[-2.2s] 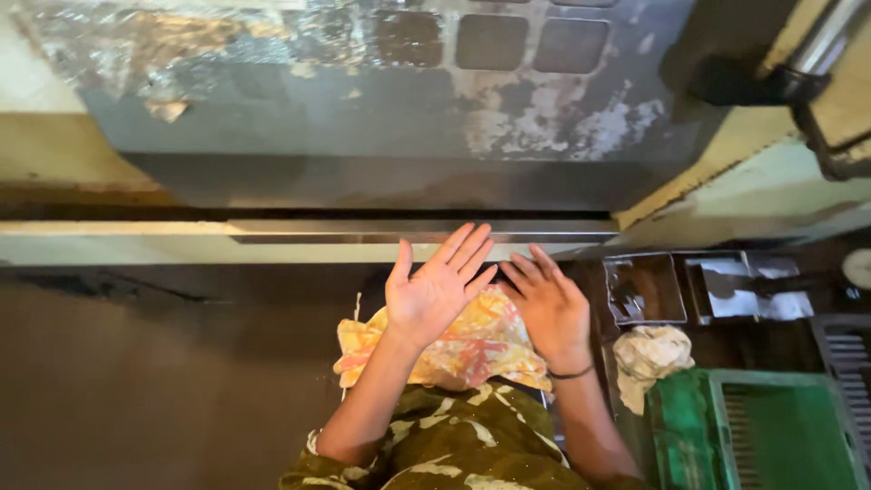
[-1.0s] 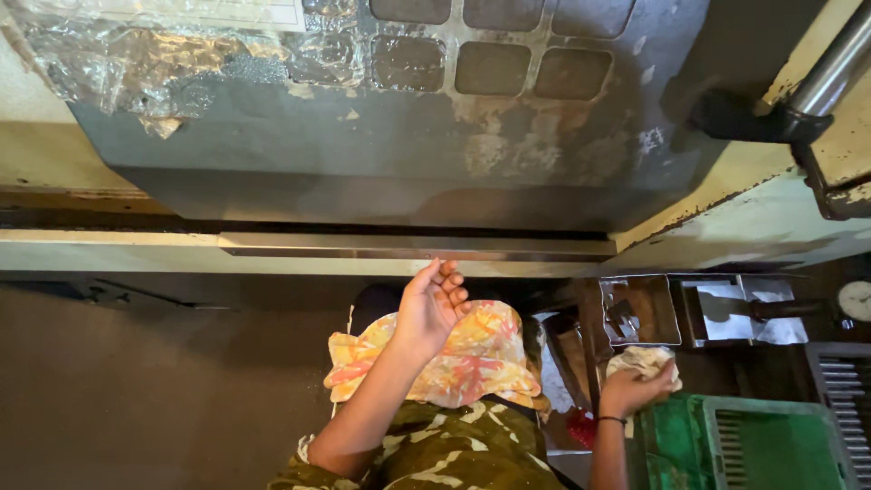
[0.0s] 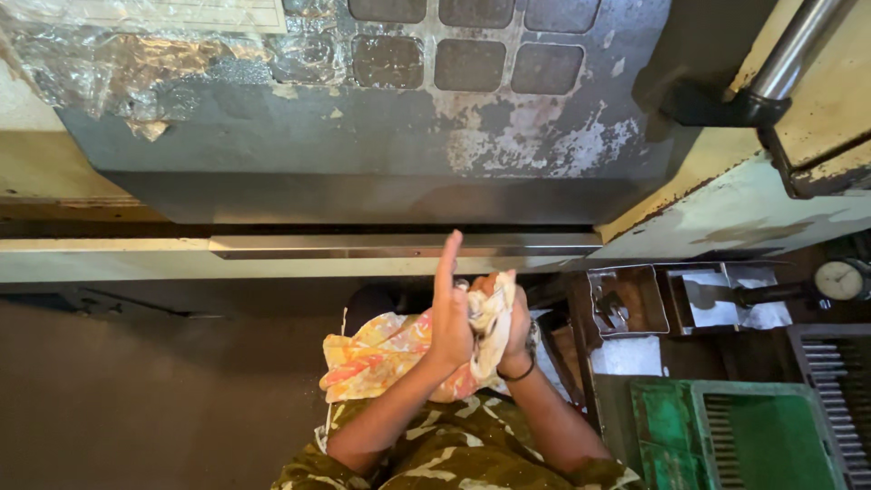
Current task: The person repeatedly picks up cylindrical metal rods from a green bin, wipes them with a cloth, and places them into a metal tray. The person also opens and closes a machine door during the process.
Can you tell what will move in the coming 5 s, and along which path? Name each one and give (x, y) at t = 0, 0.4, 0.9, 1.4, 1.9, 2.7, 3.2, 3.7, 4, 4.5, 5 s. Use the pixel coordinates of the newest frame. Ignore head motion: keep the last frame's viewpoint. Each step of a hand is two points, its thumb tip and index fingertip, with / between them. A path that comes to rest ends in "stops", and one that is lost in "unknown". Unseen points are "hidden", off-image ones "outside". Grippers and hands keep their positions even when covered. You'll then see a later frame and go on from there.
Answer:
white cloth rag: (490, 327) (479, 307) (492, 295) (471, 307) (467, 294) (519, 302) (601, 343) (664, 361) (646, 366) (631, 361) (631, 361)
left hand: (458, 292)/(448, 242) (485, 294)/(444, 247) (528, 326)/(477, 258) (474, 263)/(484, 271) (462, 265)/(478, 278) (536, 291)/(536, 280) (606, 318)/(617, 327) (654, 373)/(657, 337) (654, 394)/(667, 360) (704, 351)/(714, 341) (770, 422)/(775, 437)
right hand: (515, 272)/(492, 297) (521, 280)/(490, 254) (555, 265)/(491, 273) (479, 338)/(496, 275) (482, 309)/(477, 284) (538, 327)/(522, 294) (585, 370)/(630, 350) (630, 392)/(690, 374) (731, 473)/(753, 452) outside (830, 399)/(822, 381)

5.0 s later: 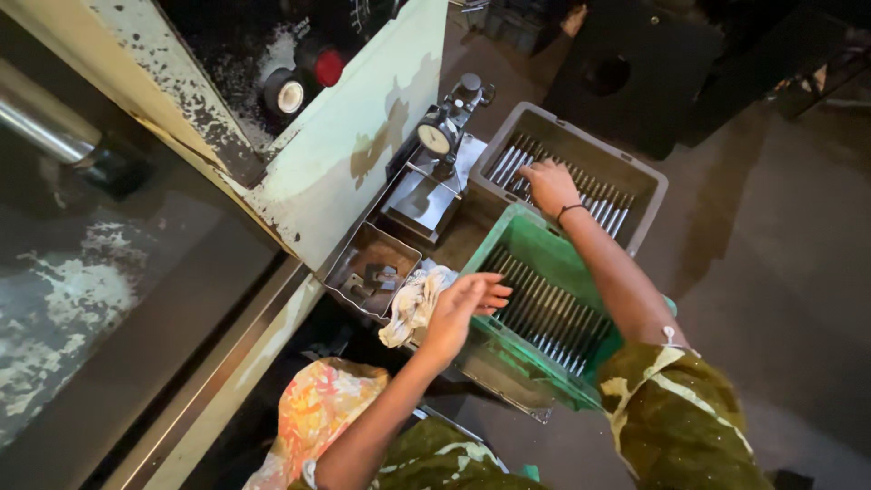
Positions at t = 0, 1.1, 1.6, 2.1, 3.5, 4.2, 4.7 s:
cylindrical metal rod: hidden (599, 164) (488, 350) (469, 378) (413, 396) (309, 371) (199, 454)
left hand: (478, 282)/(499, 279) (532, 294)/(545, 287) (470, 389)/(460, 361) (429, 412)/(426, 390) (358, 422)/(346, 408) (237, 410)/(232, 398) outside
right hand: (533, 184)/(521, 177) (588, 167)/(600, 157) (505, 333)/(509, 313) (492, 362)/(503, 347) (449, 375)/(433, 372) (351, 339)/(325, 349) (254, 378)/(222, 422)

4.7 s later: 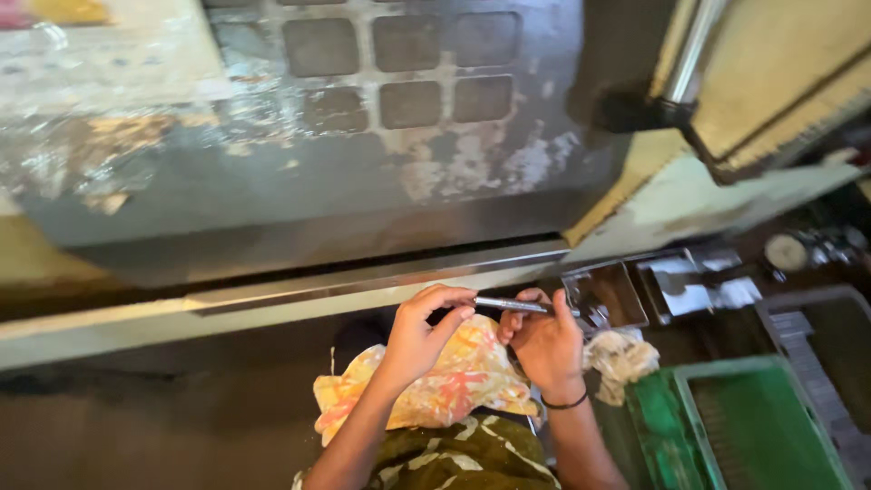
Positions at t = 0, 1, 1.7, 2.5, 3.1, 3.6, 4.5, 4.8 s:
cylindrical metal rod: (506, 304) (509, 310) (488, 306) (457, 290) (480, 299) (482, 310) (491, 315) (494, 317)
left hand: (469, 313)/(470, 295) (456, 301)/(454, 275) (445, 304)/(445, 292) (420, 298)/(421, 283) (421, 308)/(420, 294) (422, 313)/(422, 295) (440, 313)/(442, 297) (444, 313)/(446, 298)
right hand: (565, 292)/(527, 298) (557, 303)/(521, 308) (528, 294)/(494, 299) (490, 290)/(459, 281) (517, 288)/(481, 288) (513, 309)/(482, 302) (541, 308)/(499, 317) (542, 309)/(502, 315)

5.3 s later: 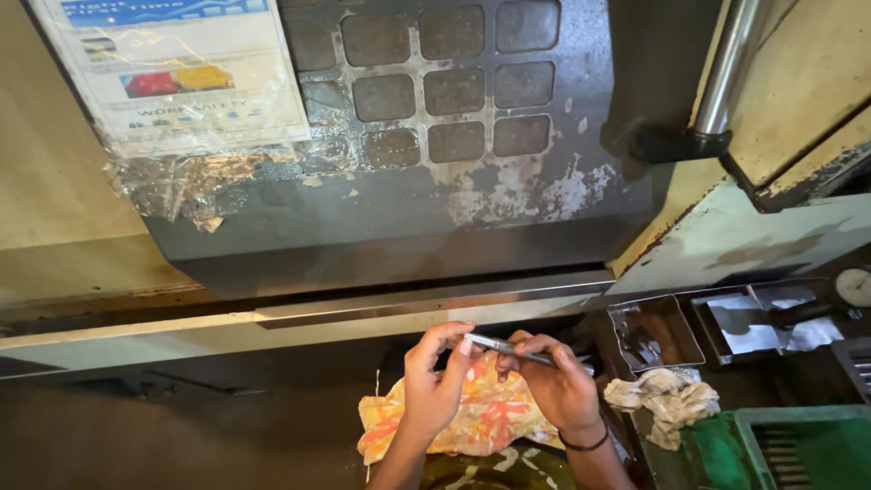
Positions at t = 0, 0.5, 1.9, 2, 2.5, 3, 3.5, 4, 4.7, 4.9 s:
cylindrical metal rod: (517, 351) (516, 349) (541, 359) (554, 364) (564, 358) (557, 357) (557, 358) (556, 347) (570, 359) (579, 363)
left hand: (468, 344)/(470, 329) (481, 349)/(476, 324) (495, 345)/(504, 332) (502, 348)/(511, 332) (518, 343)/(526, 329) (519, 348)/(526, 329) (514, 347)/(522, 328) (525, 344)/(528, 323) (546, 357)/(550, 338) (554, 359)/(556, 347)
right hand: (561, 350)/(523, 353) (557, 343)/(523, 345) (588, 362)/(547, 354) (606, 364)/(563, 360) (613, 360)/(571, 350) (608, 356)/(566, 351) (605, 351)/(569, 352) (596, 346)/(558, 339) (610, 356)/(572, 350) (620, 360)/(580, 356)

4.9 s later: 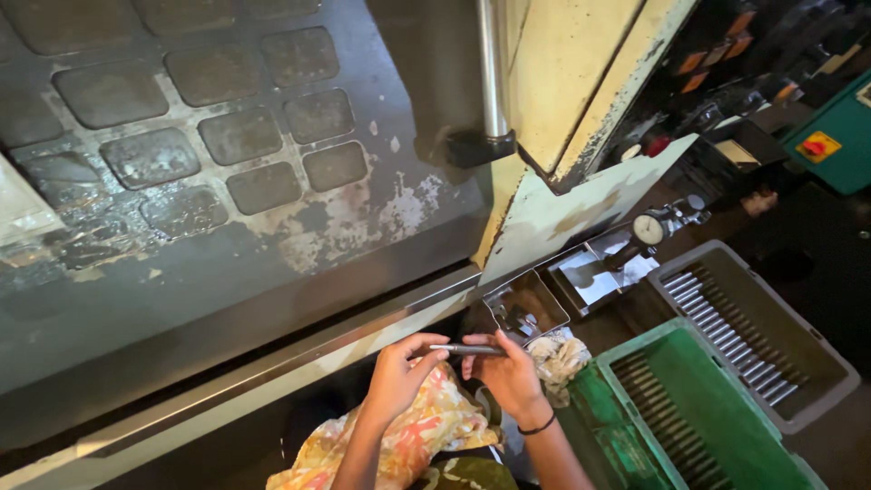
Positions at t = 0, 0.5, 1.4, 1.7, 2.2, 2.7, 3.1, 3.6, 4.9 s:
cylindrical metal rod: (467, 348) (486, 339) (512, 320) (509, 319) (508, 310) (505, 313) (505, 316) (503, 315) (497, 317)
left hand: (443, 355)/(443, 342) (433, 307)/(440, 305) (521, 99)/(509, 88) (522, 101)/(508, 90) (526, 106)/(508, 95) (527, 107)/(507, 98) (526, 109)/(506, 96) (527, 109)/(508, 98) (517, 121)/(503, 88)
right hand: (501, 332)/(467, 341) (522, 325)/(487, 328) (547, 323)/(517, 312) (543, 326)/(512, 311) (543, 318)/(512, 303) (539, 317)/(510, 304) (537, 321)/(510, 308) (535, 320)/(508, 305) (529, 321)/(503, 309)

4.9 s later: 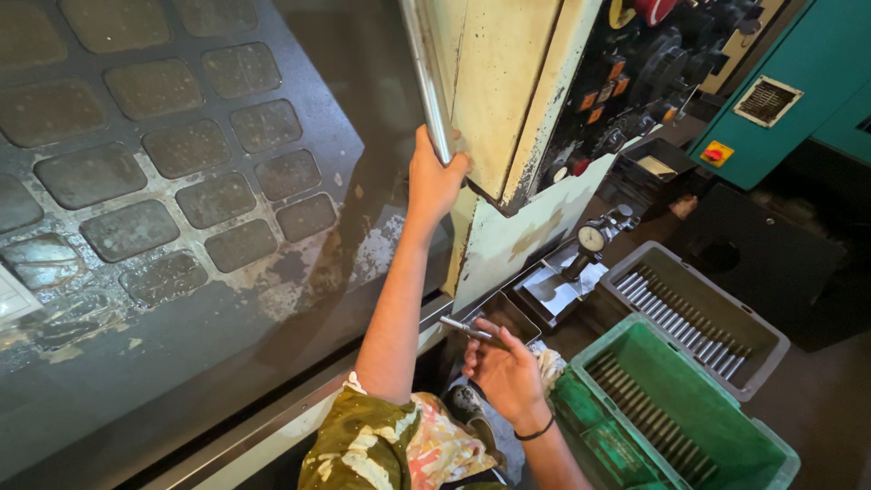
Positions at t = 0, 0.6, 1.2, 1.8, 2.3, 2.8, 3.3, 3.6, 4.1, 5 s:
cylindrical metal rod: (475, 332) (473, 332) (473, 332) (473, 331) (474, 330) (483, 309) (354, 299) (247, 310) (160, 230) (167, 224)
gray sliding machine door: (162, 279) (162, 279) (162, 279) (162, 279) (162, 279) (118, 304) outside outside outside outside
left hand: (462, 156)/(445, 130) (454, 163)/(436, 129) (453, 160)/(436, 127) (454, 159)/(438, 129) (456, 155)/(439, 133) (433, 166)/(413, 146) (198, 252)/(182, 245) outside outside outside
right hand: (505, 330)/(479, 324) (503, 330)/(478, 323) (502, 329)/(477, 323) (502, 330)/(477, 325) (504, 327)/(479, 322) (512, 308)/(485, 300) (386, 288)/(356, 288) (273, 291)/(245, 302) (130, 220)/(128, 226) (175, 194)/(148, 210)

